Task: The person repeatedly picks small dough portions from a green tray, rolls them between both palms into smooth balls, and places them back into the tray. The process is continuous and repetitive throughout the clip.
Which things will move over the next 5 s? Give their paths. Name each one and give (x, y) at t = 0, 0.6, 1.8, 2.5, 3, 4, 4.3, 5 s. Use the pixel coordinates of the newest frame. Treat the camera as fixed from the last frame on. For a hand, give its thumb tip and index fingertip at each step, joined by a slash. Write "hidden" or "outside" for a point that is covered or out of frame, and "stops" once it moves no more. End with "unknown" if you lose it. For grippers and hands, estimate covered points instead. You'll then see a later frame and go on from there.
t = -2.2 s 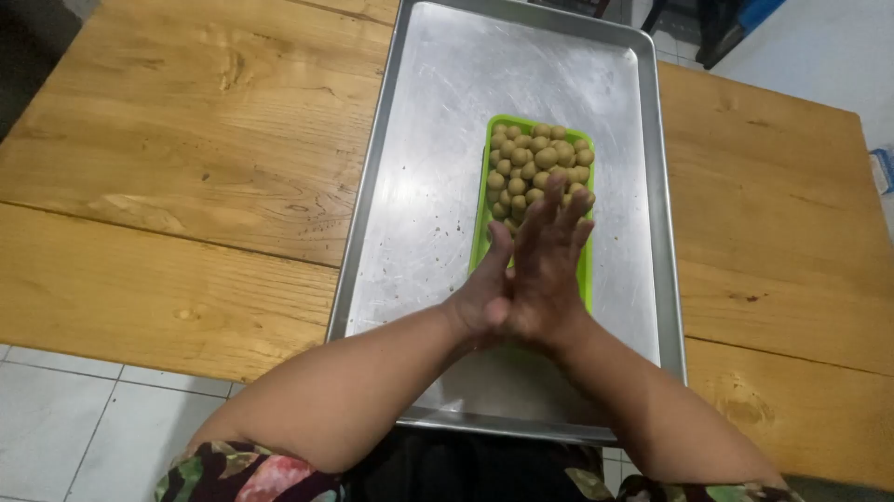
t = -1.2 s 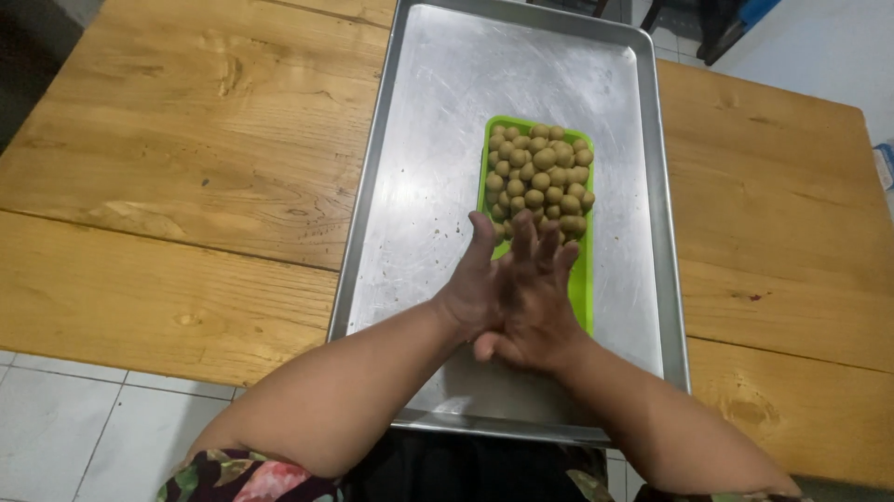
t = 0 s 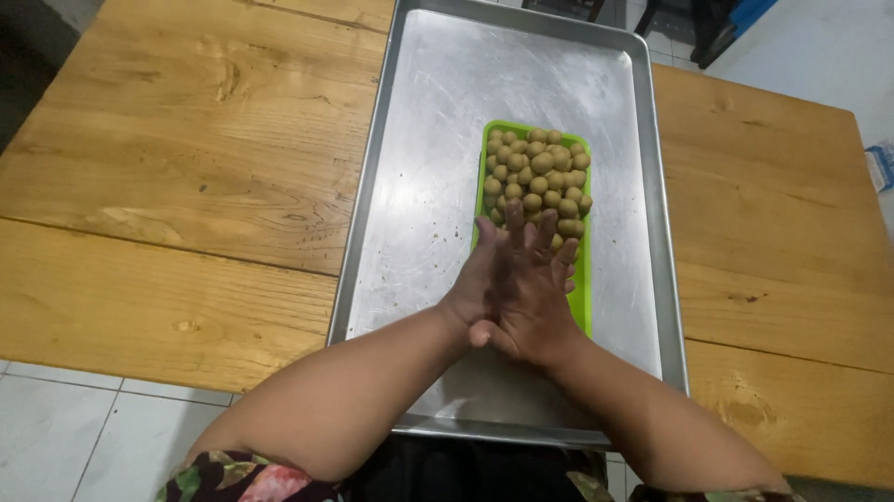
left hand: (484, 208)/(551, 204) (472, 204)/(568, 208) (466, 201)/(507, 233) (487, 193)/(500, 199) (499, 201)/(505, 212) (503, 219)/(551, 242) (497, 209)/(557, 231) (463, 253)/(552, 215)
right hand: (471, 347)/(493, 229) (504, 297)/(557, 190) (517, 292)/(483, 278) (520, 296)/(518, 269) (516, 315)/(505, 310) (507, 305)/(492, 296) (534, 275)/(533, 261) (482, 345)/(508, 229)

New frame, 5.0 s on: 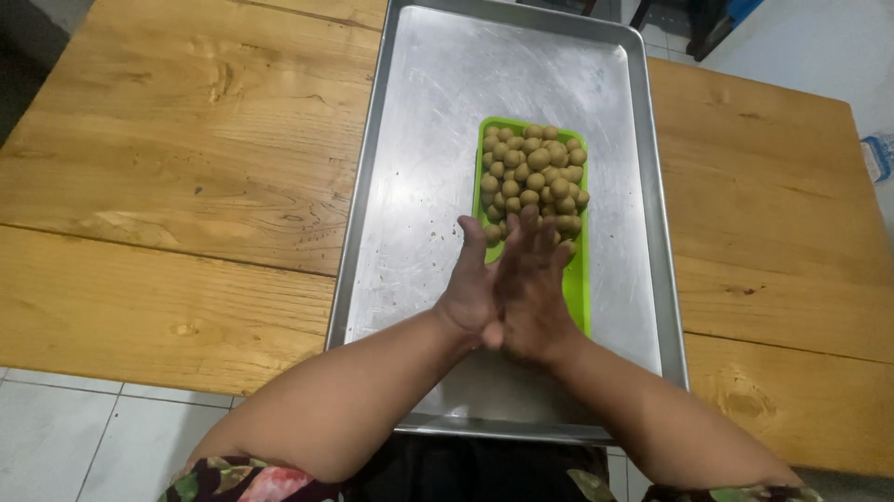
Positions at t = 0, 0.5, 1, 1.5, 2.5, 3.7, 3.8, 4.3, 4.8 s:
left hand: (461, 250)/(550, 210) (485, 228)/(558, 227) (485, 222)/(566, 224) (460, 212)/(543, 201) (469, 221)/(581, 230) (489, 223)/(586, 235) (477, 216)/(575, 227) (467, 206)/(562, 224) (467, 214)/(548, 210)
right hand: (481, 342)/(505, 225) (494, 303)/(564, 191) (464, 396)/(490, 274) (483, 346)/(510, 231) (472, 348)/(522, 219) (490, 324)/(544, 205) (465, 382)/(484, 274) (477, 366)/(492, 265) (584, 255)/(583, 160)

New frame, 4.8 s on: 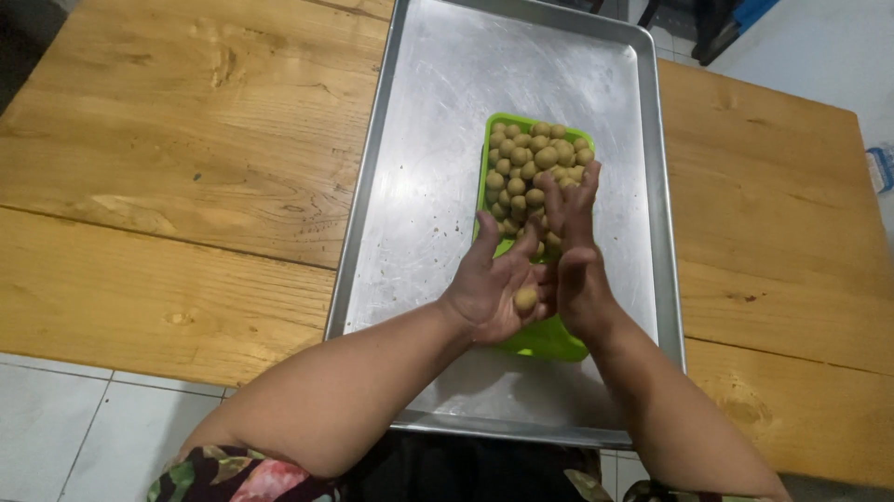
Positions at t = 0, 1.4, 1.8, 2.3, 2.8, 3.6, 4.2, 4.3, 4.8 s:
tan dough portion: (525, 298) hidden hidden hidden hidden hidden hidden (534, 254) hidden
left hand: (472, 210)/(553, 209) (456, 369)/(500, 241) (455, 362)/(502, 245) (455, 311)/(524, 190) (474, 199)/(562, 205) (474, 191)/(553, 200) (458, 184)/(504, 204) (469, 183)/(503, 200) (496, 189)/(502, 197)
right hand: (592, 256)/(592, 160) (484, 338)/(535, 223) (483, 340)/(534, 224) (458, 384)/(480, 281) (486, 331)/(521, 225) (463, 354)/(487, 244) (515, 289)/(507, 269) (523, 270)/(531, 234) (545, 223)/(550, 210)

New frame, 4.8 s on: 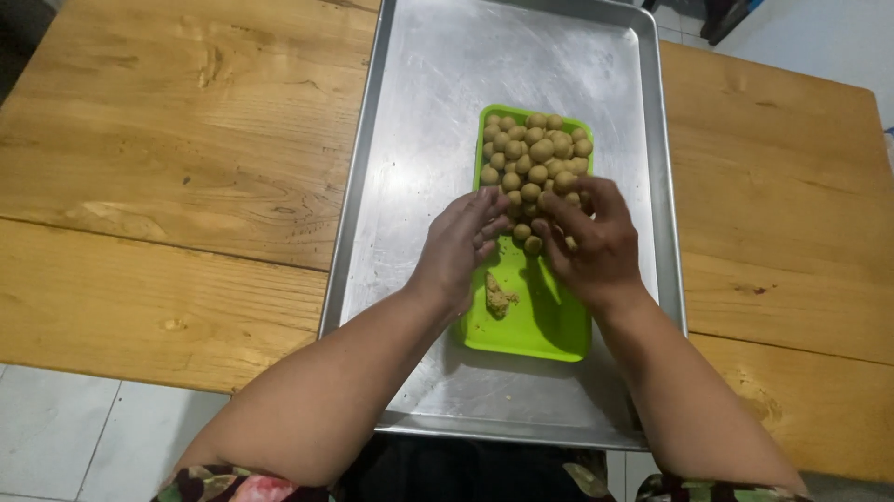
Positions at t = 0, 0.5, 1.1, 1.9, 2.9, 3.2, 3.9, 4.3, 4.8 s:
tan dough portion: (496, 297) (493, 288) (488, 277) (485, 259) (495, 280) (493, 275) (487, 265) hidden hidden
left hand: (486, 186)/(496, 192) (486, 184)/(494, 189) (489, 203)/(532, 227) (452, 177)/(513, 188) (478, 193)/(532, 210) (514, 214)/(533, 209) (434, 184)/(513, 192) (421, 189)/(504, 206) (435, 382)/(519, 213)
right hand: (541, 218)/(546, 204) (494, 303)/(485, 294) (501, 284)/(486, 276) (534, 296)/(520, 286) (505, 276)/(497, 259) (512, 267)/(506, 281) (527, 290)/(555, 274) (466, 284)/(510, 194) (447, 344)/(526, 205)

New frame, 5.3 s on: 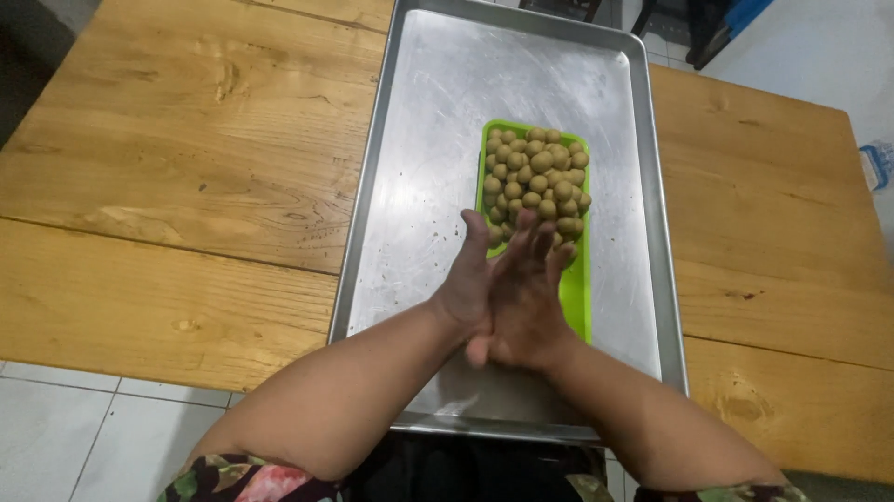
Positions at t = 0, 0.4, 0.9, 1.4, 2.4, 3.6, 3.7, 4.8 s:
left hand: (450, 200)/(553, 214) (450, 200)/(566, 217) (483, 217)/(558, 220) (475, 213)/(562, 218) (460, 210)/(544, 207) (464, 193)/(557, 196) (464, 212)/(564, 213) (466, 192)/(560, 203)
right hand: (462, 371)/(519, 234) (466, 338)/(529, 211) (503, 298)/(578, 183) (465, 357)/(527, 224) (497, 268)/(579, 178) (507, 278)/(578, 178) (488, 302)/(555, 181) (461, 374)/(478, 249)

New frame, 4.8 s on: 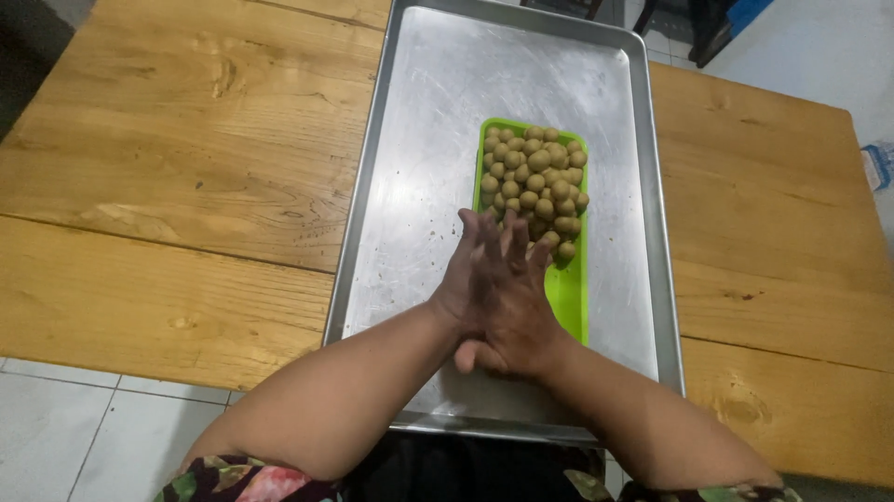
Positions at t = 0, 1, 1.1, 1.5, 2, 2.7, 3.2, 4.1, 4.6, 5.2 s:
tan dough portion: hidden hidden hidden hidden hidden (520, 266) (505, 248) (505, 248) hidden hidden
small tan dough scrap: hidden hidden hidden hidden hidden hidden (503, 301) (507, 285) (510, 274) hidden
left hand: (463, 193)/(558, 204) (466, 199)/(563, 205) (479, 211)/(569, 225) (471, 202)/(557, 224) (456, 367)/(512, 219) (489, 191)/(548, 229) (466, 172)/(484, 170) (501, 194)/(498, 201) (507, 207)/(536, 225) (466, 264)/(530, 222)
right hand: (456, 374)/(474, 249) (492, 263)/(567, 182) (491, 280)/(563, 170) (495, 264)/(566, 172) (481, 298)/(520, 201) (523, 261)/(588, 159) (492, 328)/(514, 301) (478, 320)/(475, 312) (509, 281)/(513, 261) (512, 278)/(552, 184)

